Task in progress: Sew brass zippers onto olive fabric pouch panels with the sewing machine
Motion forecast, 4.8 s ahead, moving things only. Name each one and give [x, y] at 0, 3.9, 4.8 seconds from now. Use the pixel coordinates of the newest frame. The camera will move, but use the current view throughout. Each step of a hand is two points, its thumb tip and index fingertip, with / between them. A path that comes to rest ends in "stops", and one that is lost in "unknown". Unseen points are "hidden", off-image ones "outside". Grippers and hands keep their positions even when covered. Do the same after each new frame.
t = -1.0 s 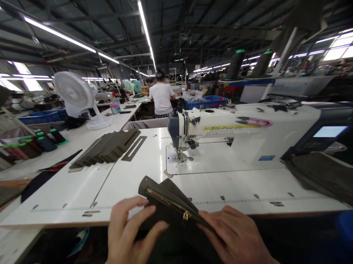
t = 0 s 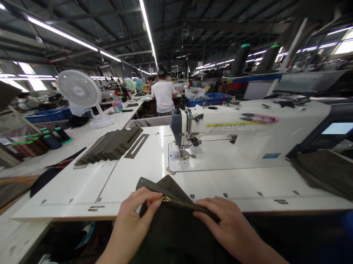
olive pouch panel with brass zipper: [328, 172] [267, 165] [228, 186]
olive slotted zipper facing strip: [137, 146] [149, 165] [148, 167]
left hand: [159, 200]/[163, 201] [155, 189]/[156, 181] [206, 198]/[208, 189]
right hand: [197, 210]/[194, 208] [276, 136]/[268, 136] [236, 177]/[238, 178]

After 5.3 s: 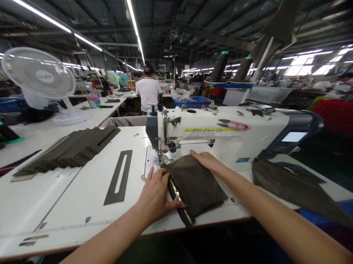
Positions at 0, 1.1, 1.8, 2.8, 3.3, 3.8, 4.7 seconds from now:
olive pouch panel with brass zipper: [193, 185] [188, 193] [189, 188] [189, 190] [191, 190] [191, 186] [192, 185]
olive slotted zipper facing strip: [119, 176] [119, 176] [119, 176] [132, 202] [164, 201] [167, 201] [161, 196]
left hand: [186, 207]/[173, 175] [176, 213]/[170, 172] [170, 215]/[171, 194] [121, 196]/[134, 186] [159, 181]/[166, 175] [164, 179]/[165, 180] [162, 182]/[167, 173]

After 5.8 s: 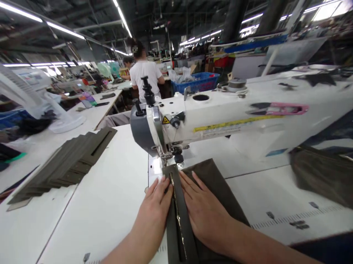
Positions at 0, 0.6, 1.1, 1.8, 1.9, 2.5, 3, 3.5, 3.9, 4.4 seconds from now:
olive pouch panel with brass zipper: [212, 205] [202, 187] [201, 186] [202, 188] [200, 188] [200, 185] [197, 189] [197, 187] [198, 178] [196, 169]
olive slotted zipper facing strip: [179, 216] [172, 198] [172, 198] [172, 198] [172, 198] [174, 194] [169, 194] [171, 193] [170, 182] [169, 173]
left hand: [167, 200]/[175, 187] [165, 184]/[171, 174] [164, 183]/[171, 174] [165, 183]/[171, 174] [165, 182]/[171, 174] [165, 178]/[171, 171] [162, 182]/[170, 173] [169, 196]/[171, 187] [167, 186]/[170, 179] [165, 180]/[171, 175]
right hand: [185, 206]/[170, 185] [181, 191]/[167, 175] [181, 189]/[167, 174] [183, 190]/[167, 174] [182, 190]/[167, 174] [178, 187]/[168, 170] [178, 237]/[170, 231] [181, 235]/[171, 226] [178, 215]/[169, 210] [174, 196]/[168, 194]

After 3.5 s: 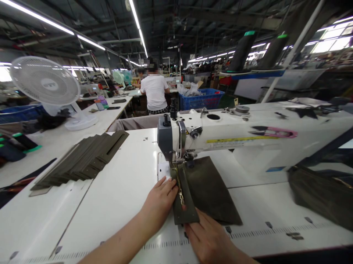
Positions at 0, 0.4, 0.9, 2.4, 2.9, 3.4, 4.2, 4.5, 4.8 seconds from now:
olive pouch panel with brass zipper: [205, 191] [206, 183] [204, 175] [201, 171] [206, 172] [205, 174] [202, 171] [201, 169] [201, 165]
olive slotted zipper facing strip: [182, 192] [181, 184] [180, 177] [178, 173] [180, 172] [179, 174] [179, 172] [179, 171] [179, 169]
left hand: [179, 196]/[181, 189] [178, 187]/[180, 181] [177, 181]/[181, 178] [179, 192]/[180, 195] [179, 191]/[181, 195] [181, 200]/[176, 200] [175, 192]/[180, 189] [175, 188]/[179, 186] [174, 180]/[179, 179]
right hand: [191, 229]/[180, 222] [187, 213]/[179, 209] [184, 196]/[178, 194] [180, 169]/[179, 172] [184, 169]/[185, 169] unknown

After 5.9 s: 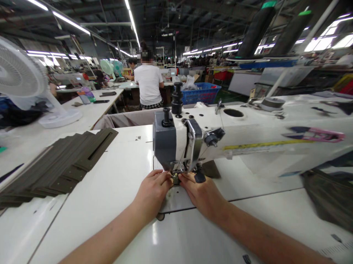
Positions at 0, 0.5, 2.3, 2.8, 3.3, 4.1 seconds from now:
olive pouch panel with brass zipper: [207, 170] [207, 169] [219, 213] [217, 206] [216, 211] [210, 209]
olive slotted zipper facing strip: [175, 177] [175, 177] [207, 195] [203, 179] [201, 180] [208, 176]
left hand: [173, 183]/[175, 184] [173, 181]/[173, 184] [209, 239]/[224, 230] [240, 245]/[245, 217] [173, 192]/[176, 188] [174, 189]/[176, 187]

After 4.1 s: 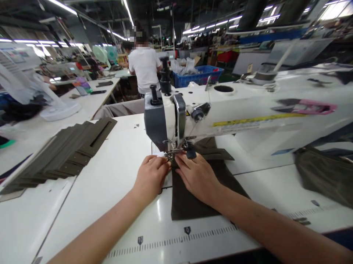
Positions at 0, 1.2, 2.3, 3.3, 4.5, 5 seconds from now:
olive pouch panel with brass zipper: [201, 183] [201, 181] [199, 178] [179, 200] [212, 170] [209, 189]
olive slotted zipper facing strip: [201, 155] [201, 151] [190, 159] [190, 188] [189, 172] [183, 202]
left hand: [170, 169]/[172, 167] [171, 163]/[170, 165] [166, 172]/[169, 175] [165, 174]/[174, 176] [165, 174]/[169, 176] [168, 186]/[178, 180]
right hand: [178, 169]/[174, 159] [178, 165]/[173, 159] [212, 165]/[207, 162] [233, 205]/[213, 203] unknown

